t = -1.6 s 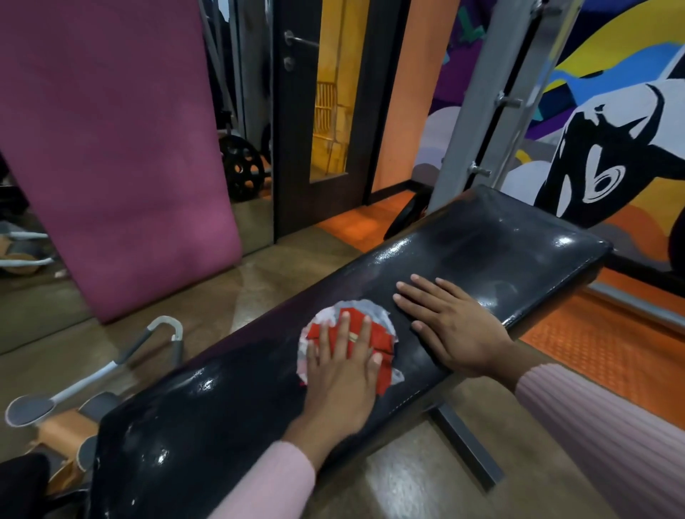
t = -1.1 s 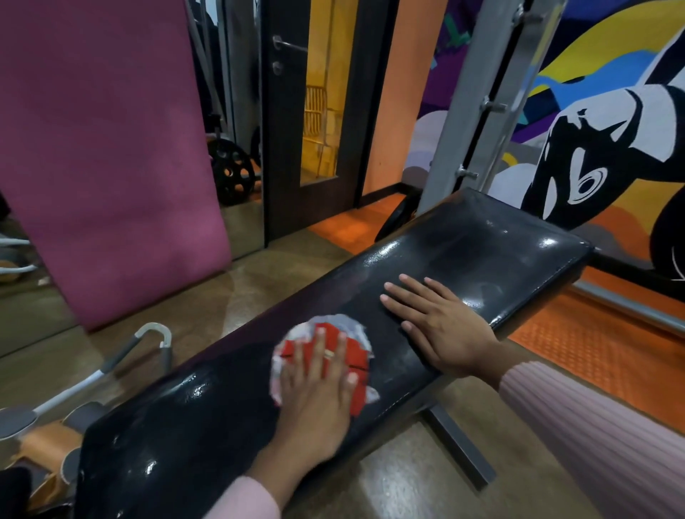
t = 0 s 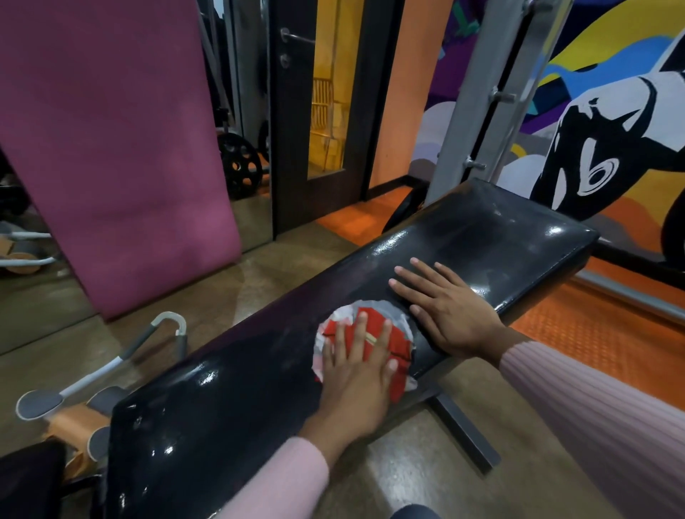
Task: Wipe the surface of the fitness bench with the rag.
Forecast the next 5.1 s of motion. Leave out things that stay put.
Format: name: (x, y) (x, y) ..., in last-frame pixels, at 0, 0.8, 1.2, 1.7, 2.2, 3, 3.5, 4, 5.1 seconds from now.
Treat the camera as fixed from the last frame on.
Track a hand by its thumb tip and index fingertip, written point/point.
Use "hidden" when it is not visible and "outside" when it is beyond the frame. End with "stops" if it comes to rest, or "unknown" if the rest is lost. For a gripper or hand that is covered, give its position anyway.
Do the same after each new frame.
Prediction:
red and white rag: (364, 349) (341, 323) (379, 349) (362, 366) (361, 367) (346, 339) (350, 348) (353, 347) (345, 363)
left hand: (394, 356)/(388, 316) (366, 321)/(355, 292) (410, 350)/(398, 313) (395, 362)/(381, 325) (392, 373)/(377, 333) (369, 336)/(362, 305) (368, 348)/(362, 316) (374, 347)/(371, 316) (366, 362)/(358, 327)
right hand: (413, 303)/(395, 279) (407, 303)/(388, 273) (403, 299)/(393, 269) (401, 301)/(389, 271) stops

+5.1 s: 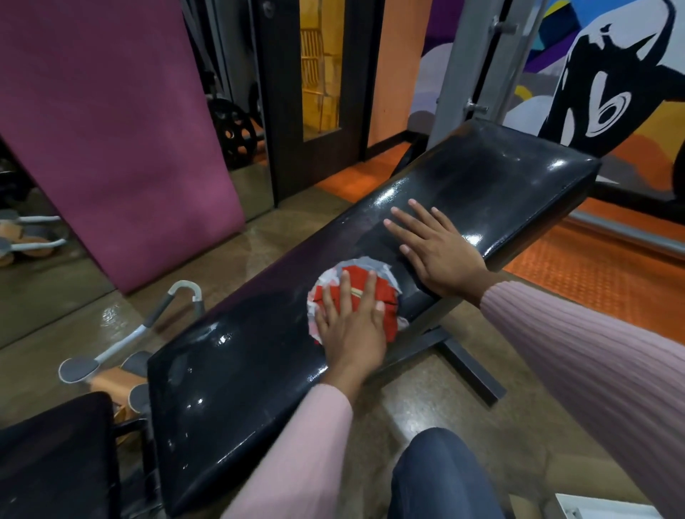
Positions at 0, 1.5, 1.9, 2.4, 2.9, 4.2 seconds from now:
red and white rag: (355, 303) (333, 341) (293, 367) (295, 355) (275, 342) (295, 356)
left hand: (374, 300)/(365, 270) (359, 342)/(352, 307) (318, 367)/(305, 330) (325, 361)/(314, 324) (294, 342)/(283, 310) (319, 353)/(314, 318)
right hand: (403, 245)/(389, 221) (383, 256)/(372, 231) (382, 258)/(369, 233) (379, 295)/(363, 272) (385, 288)/(368, 261) (394, 294)/(381, 264)

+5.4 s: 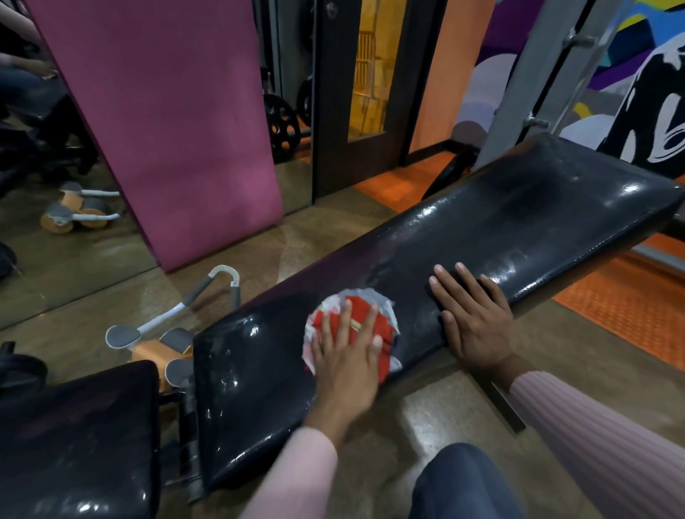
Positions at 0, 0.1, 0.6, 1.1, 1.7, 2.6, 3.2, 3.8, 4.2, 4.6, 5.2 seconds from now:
red and white rag: (352, 335) (321, 326) (334, 331) (334, 325) (324, 295) (312, 312) (314, 314) (317, 301) (280, 326) (268, 303) (256, 319)
left hand: (372, 333)/(365, 301) (341, 326)/(335, 296) (350, 331)/(345, 302) (357, 320)/(354, 293) (345, 290)/(341, 268) (338, 307)/(334, 281) (335, 304)/(331, 279) (333, 292)/(331, 269) (306, 318)/(300, 294) (285, 293)/(281, 274) (279, 306)/(272, 287)
right hand: (449, 303)/(438, 273) (449, 304)/(438, 274) (448, 304)/(438, 273) (447, 303)/(438, 271) (447, 303)/(436, 271) (447, 302)/(436, 272) (445, 304)/(434, 273) (393, 319)/(381, 288) (362, 317)/(352, 297) (376, 339)/(364, 315) (377, 343)/(362, 313)

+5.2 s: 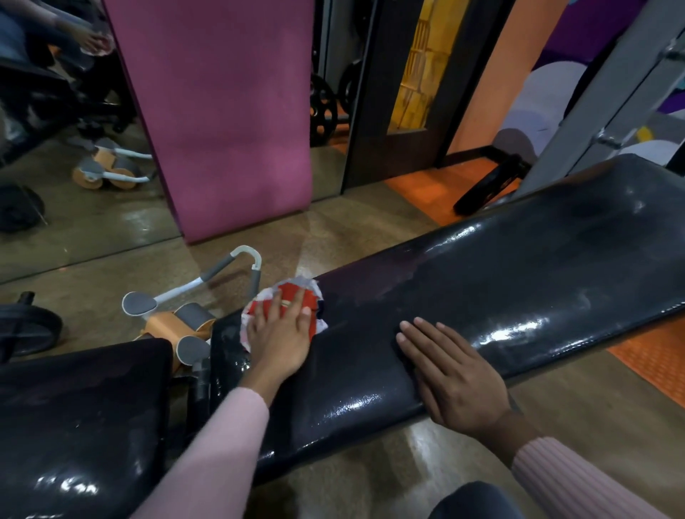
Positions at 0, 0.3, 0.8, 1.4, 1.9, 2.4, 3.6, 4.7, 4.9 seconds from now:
red and white rag: (284, 316) (308, 296) (307, 307) (306, 312) (309, 313) (315, 324) (319, 336) (317, 349) (302, 382)
left hand: (310, 306)/(305, 284) (330, 287)/(328, 266) (329, 299)/(326, 275) (328, 303)/(325, 280) (335, 308)/(334, 283) (338, 318)/(336, 291) (334, 330)/(330, 302) (340, 348)/(335, 316) (330, 379)/(321, 342)
right hand: (419, 369)/(405, 332) (419, 367)/(406, 330) (413, 380)/(395, 344) (412, 376)/(394, 338) stops

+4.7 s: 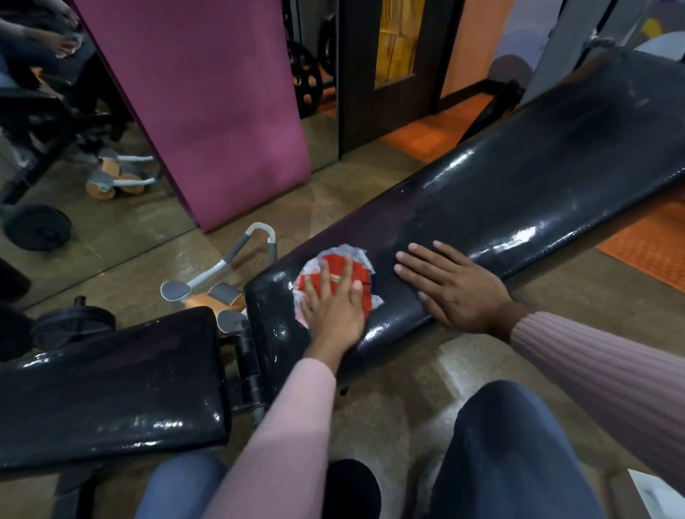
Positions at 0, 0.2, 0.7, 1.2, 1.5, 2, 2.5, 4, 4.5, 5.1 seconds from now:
red and white rag: (336, 286) (327, 313) (328, 309) (328, 313) (365, 310) (355, 321) (353, 337) (296, 368) (290, 360) (305, 337)
left hand: (355, 280)/(347, 256) (350, 306)/(337, 278) (353, 303)/(341, 276) (348, 305)/(336, 278) (386, 307)/(380, 275) (383, 314)/(370, 284) (382, 327)/(365, 296) (316, 358)/(303, 332) (314, 342)/(300, 318) (327, 313)/(313, 290)
right hand: (418, 288)/(400, 260) (419, 286)/(402, 259) (418, 287)/(400, 260) (419, 287)/(401, 259) (418, 287)/(400, 258) (418, 287)/(402, 258) (419, 287)/(402, 259) (421, 289)/(403, 260) (420, 287)/(403, 259) (412, 288)/(386, 259)

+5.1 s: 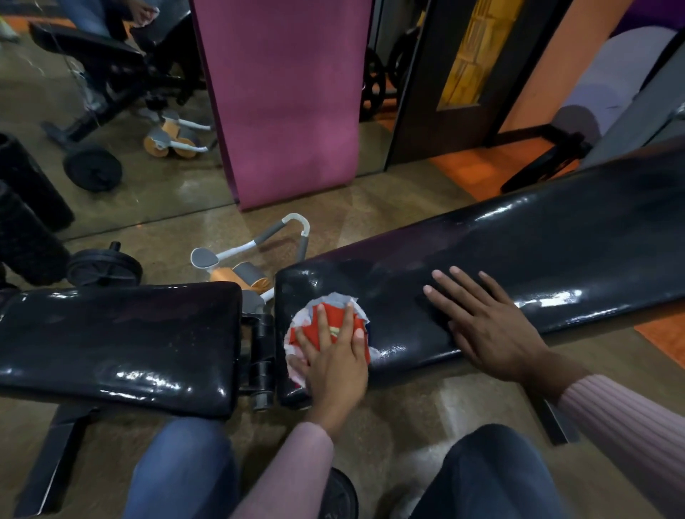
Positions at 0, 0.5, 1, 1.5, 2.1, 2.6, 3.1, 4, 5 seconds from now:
red and white rag: (329, 339) (335, 352) (319, 340) (318, 328) (315, 308) (315, 302) (308, 300) (308, 273) (328, 292)
left hand: (355, 321)/(346, 295) (364, 355)/(341, 321) (347, 335)/(327, 304) (341, 317)/(326, 293) (336, 300)/(324, 277) (343, 294)/(332, 271) (327, 293)/(316, 273) (324, 260)/(322, 247) (351, 286)/(348, 263)
right hand: (447, 319)/(428, 283) (414, 317)/(397, 287) (415, 319)/(400, 289) (415, 319)/(399, 291) (414, 320)/(400, 294) (415, 322)/(401, 294) (413, 321)/(402, 295) (383, 360)/(370, 331) (384, 361)/(369, 327)

